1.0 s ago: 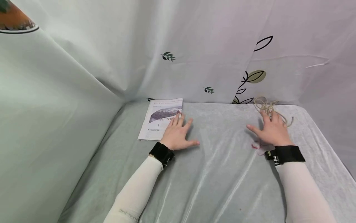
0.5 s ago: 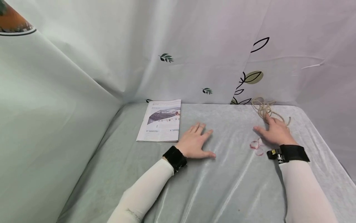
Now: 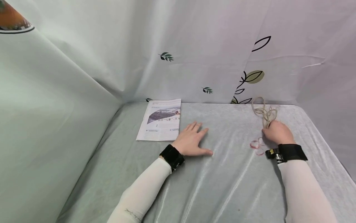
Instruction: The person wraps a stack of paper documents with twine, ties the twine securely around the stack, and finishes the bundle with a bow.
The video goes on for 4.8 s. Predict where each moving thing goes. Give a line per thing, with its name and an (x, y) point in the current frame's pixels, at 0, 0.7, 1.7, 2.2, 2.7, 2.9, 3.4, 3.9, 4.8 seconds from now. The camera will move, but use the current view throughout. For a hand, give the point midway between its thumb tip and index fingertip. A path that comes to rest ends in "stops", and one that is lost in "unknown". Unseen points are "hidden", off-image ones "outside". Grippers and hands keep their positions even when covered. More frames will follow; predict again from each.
beige twine: (266, 115) (226, 124) (219, 137) (217, 136) (215, 121) (216, 121) (222, 125) (220, 129) (222, 130)
left hand: (209, 141) (198, 137) (196, 142) (186, 127) (154, 116) (144, 116) (137, 117) (143, 117) (119, 117)
right hand: (267, 131) (216, 144) (238, 132) (244, 130) (261, 123) (275, 121) (308, 125) (262, 125) unknown

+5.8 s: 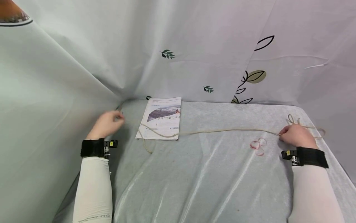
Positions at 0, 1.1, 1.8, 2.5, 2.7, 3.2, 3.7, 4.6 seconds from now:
beige twine: (222, 130) (222, 130) (221, 131) (221, 131) (222, 135) (222, 149) (245, 153) (245, 153)
left hand: (119, 119) (114, 122) (120, 139) (151, 135) (148, 140) (144, 151) (143, 127) (146, 124)
right hand: (285, 137) (280, 136) (285, 139) (258, 140) (261, 144) (268, 155) (232, 135) (181, 123)

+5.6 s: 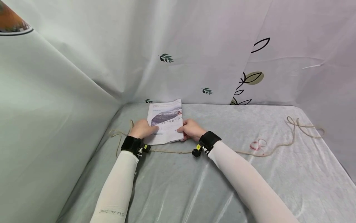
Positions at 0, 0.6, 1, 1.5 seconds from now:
stack of folded newspapers: (165, 121) (174, 121) (180, 122) (191, 125)
left hand: (150, 130) (156, 129) (162, 128) (171, 125)
right hand: (174, 131) (185, 128) (192, 129) (206, 135)

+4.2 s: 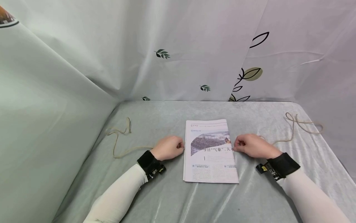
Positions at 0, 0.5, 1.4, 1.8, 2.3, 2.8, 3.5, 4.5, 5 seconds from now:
beige twine: (233, 148) (233, 146) (233, 145) (234, 145) (233, 146) (234, 146) (207, 148) (236, 145) (237, 145)
left hand: (180, 150) (173, 152) (130, 126) (121, 132) (145, 122) (176, 130) (195, 149) (187, 143) (176, 137)
right hand: (234, 150) (234, 147) (235, 147) (235, 147) (235, 147) (230, 140) (213, 155) (253, 129) (278, 129)

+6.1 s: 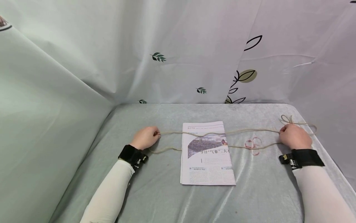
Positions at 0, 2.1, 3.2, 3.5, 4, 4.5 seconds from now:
right hand: (285, 134) (307, 139) (232, 139) (259, 126) (259, 131) (261, 134)

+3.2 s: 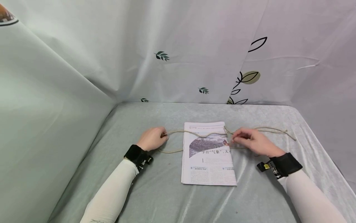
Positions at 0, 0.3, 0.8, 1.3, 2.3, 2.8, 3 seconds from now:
right hand: (233, 140) (260, 128) (261, 133) (263, 136) (258, 133) (245, 114) (234, 104)

